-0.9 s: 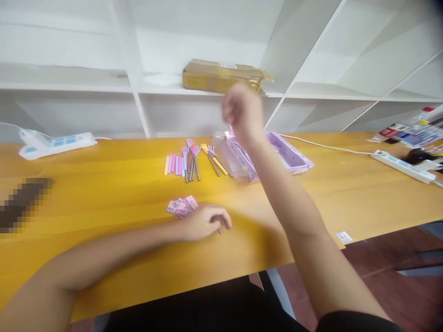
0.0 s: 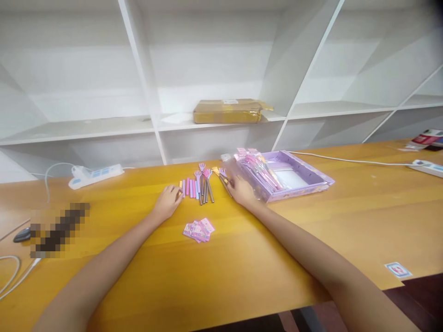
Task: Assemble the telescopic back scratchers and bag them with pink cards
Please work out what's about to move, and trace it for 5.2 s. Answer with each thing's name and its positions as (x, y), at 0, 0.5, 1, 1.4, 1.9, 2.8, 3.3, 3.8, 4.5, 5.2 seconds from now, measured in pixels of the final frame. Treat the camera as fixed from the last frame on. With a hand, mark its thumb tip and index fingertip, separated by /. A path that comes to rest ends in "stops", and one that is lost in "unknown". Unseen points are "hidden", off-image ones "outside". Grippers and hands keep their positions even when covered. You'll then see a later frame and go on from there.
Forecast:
yellow telescopic back scratcher: (220, 176) (221, 174) (234, 182) (229, 183) (223, 187) (223, 206) (222, 187) (222, 172) (217, 177) (219, 168)
yellow handle sleeve: (181, 186) (179, 189) (197, 200) (196, 200) (193, 198) (201, 222) (160, 196) hidden hidden hidden
yellow handle sleeve: (231, 184) (230, 183) (216, 193) (216, 193) (207, 200) (203, 214) (160, 189) (176, 186) (179, 190) (188, 190)
left hand: (182, 194)/(183, 194) (175, 192)/(178, 190) (193, 203)/(196, 204) (194, 203)/(194, 207) (189, 200)/(193, 201) (198, 212)/(193, 219) (163, 194)/(156, 200) (175, 188)/(172, 189) (175, 193)/(176, 186) (183, 195)/(186, 193)
right hand: (228, 182)/(229, 183) (228, 184)/(231, 185) (224, 183)/(222, 190) (229, 178)/(225, 187) (219, 187)/(218, 192) (204, 208)/(217, 216) unknown

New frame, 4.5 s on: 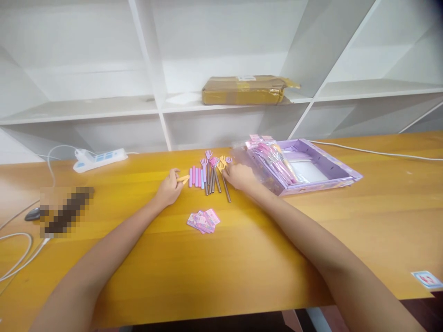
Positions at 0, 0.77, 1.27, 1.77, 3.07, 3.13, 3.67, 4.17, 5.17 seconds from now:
yellow telescopic back scratcher: (226, 166) (232, 156) (230, 159) (230, 160) (216, 172) (217, 174) (217, 177) (208, 152) (213, 127)
yellow handle sleeve: (183, 178) (192, 178) (193, 178) (194, 178) (200, 182) (201, 183) (201, 184) (187, 159) (165, 132)
left hand: (179, 181)/(180, 173) (187, 183)/(190, 181) (188, 183)/(190, 182) (188, 183)/(192, 181) (195, 186)/(201, 184) (196, 187)/(202, 184) (196, 189)/(202, 185) (183, 161)/(179, 170) (168, 134)/(173, 138)
right hand: (222, 172)/(229, 175) (229, 147)/(232, 155) (227, 147)/(229, 158) (227, 148)/(227, 160) (211, 166)/(206, 177) (218, 161)/(210, 174) (217, 165)/(201, 175) (208, 148)/(208, 133) (237, 129)/(228, 133)

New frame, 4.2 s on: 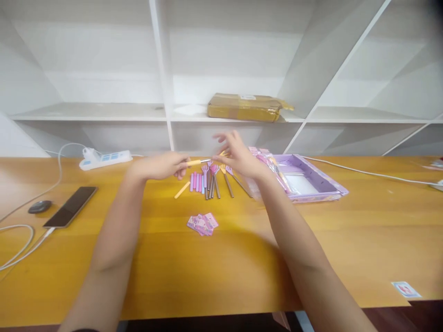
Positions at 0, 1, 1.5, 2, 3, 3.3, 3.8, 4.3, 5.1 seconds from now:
yellow telescopic back scratcher: (213, 159) (219, 137) (231, 133) (258, 132) (236, 143) (230, 146) (222, 152) (223, 152) (215, 162)
yellow handle sleeve: (193, 163) (176, 138) (112, 135) (132, 135) (140, 147) (163, 150) (187, 157) (187, 155) (204, 163)
left hand: (189, 165)/(185, 173) (179, 140)/(182, 144) (110, 137)/(112, 141) (137, 136)/(140, 132) (147, 151)/(142, 150) (169, 154)/(167, 153) (189, 159)/(191, 157) (189, 157)/(190, 155) (209, 165)/(203, 168)
right hand: (213, 155)/(213, 142) (240, 140)/(232, 143) (315, 139)/(307, 140) (328, 147)/(320, 146) (308, 146)/(301, 146) (271, 146)/(265, 148) (244, 151)/(236, 155) (245, 152)/(237, 156) (223, 163)/(225, 172)

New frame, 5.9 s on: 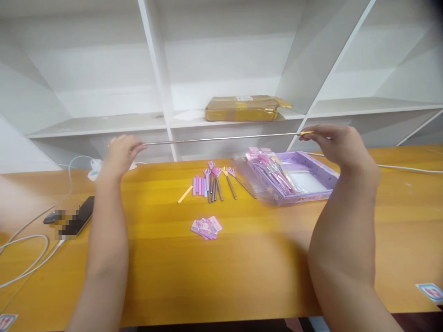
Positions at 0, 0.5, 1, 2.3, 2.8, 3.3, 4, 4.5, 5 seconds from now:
yellow telescopic back scratcher: (230, 137) (230, 137) (238, 136) (211, 161) (206, 164) (211, 156) (233, 138) (240, 133) (238, 132)
yellow handle sleeve: (141, 145) (143, 145) (150, 147) hidden hidden hidden hidden hidden hidden
left hand: (145, 146)/(144, 149) (148, 147)/(147, 151) (153, 149)/(156, 150) (201, 166)/(195, 168) (195, 169)/(192, 174) (182, 162)/(180, 166) (139, 150)/(133, 157) (139, 149)/(132, 156) (145, 151)/(142, 158)
right hand: (309, 136)/(300, 137) (307, 137)/(302, 137) (318, 132)/(310, 130) (218, 160)/(216, 165) (214, 164)/(213, 169) (230, 155)/(221, 156) (327, 132)/(316, 132) (350, 123)/(329, 120) (336, 121)/(321, 121)

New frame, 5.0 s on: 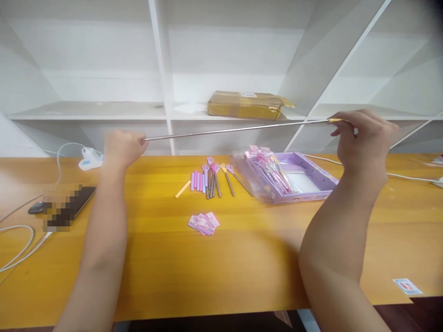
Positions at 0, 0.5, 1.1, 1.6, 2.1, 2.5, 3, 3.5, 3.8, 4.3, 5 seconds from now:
yellow telescopic back scratcher: (242, 128) (207, 157) (209, 163) (211, 157) (206, 154) (204, 155) (199, 152) (222, 147) (213, 136) (238, 130) (227, 151)
clear plastic bag: hidden hidden hidden hidden hidden (243, 167) (246, 163) (196, 143) (202, 150) (197, 141) (177, 133)
left hand: (143, 142)/(140, 149) (178, 154)/(176, 161) (193, 167)/(190, 175) (203, 164)/(197, 168) (195, 160)/(193, 169) (193, 159)/(196, 158) (189, 161)/(194, 168) (221, 170)/(215, 172) (211, 156)/(207, 163) (211, 149)/(204, 156) (184, 123)/(182, 132)
right hand: (339, 123)/(325, 123) (239, 148)/(226, 150) (217, 164)/(220, 167) (233, 158)/(237, 164) (243, 172)/(248, 166) (249, 173)/(250, 167) (246, 159)/(247, 160) (213, 158)/(206, 163) (224, 140)/(222, 147) (237, 128)/(233, 135) (226, 157)/(238, 159)

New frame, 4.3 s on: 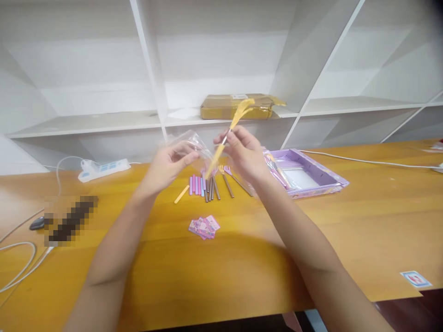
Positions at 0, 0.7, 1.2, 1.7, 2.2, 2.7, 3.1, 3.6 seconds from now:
yellow telescopic back scratcher: (228, 135) (219, 155) (214, 156) (190, 145) (171, 140) (182, 126) (173, 130) (195, 139)
yellow handle sleeve: (215, 160) hidden hidden (214, 156) (202, 154) (197, 149) (187, 148) (204, 160)
clear plastic bag: (188, 148) (168, 142) (173, 138) (156, 132) (131, 126) (182, 127) (177, 138) (194, 141)
left hand: (202, 154)/(196, 162) (174, 132)/(174, 140) (193, 144)/(191, 144) (175, 132)/(174, 136) (177, 133)/(176, 139) (214, 161)/(213, 165) (203, 153)/(200, 152) (207, 156)/(209, 169)
right hand: (226, 133)/(223, 139) (218, 161)/(231, 163) (211, 161)/(225, 163) (214, 164)/(226, 175) (217, 168)/(219, 172) (204, 174)/(211, 162) (212, 182)/(204, 157) (214, 166)/(217, 170)

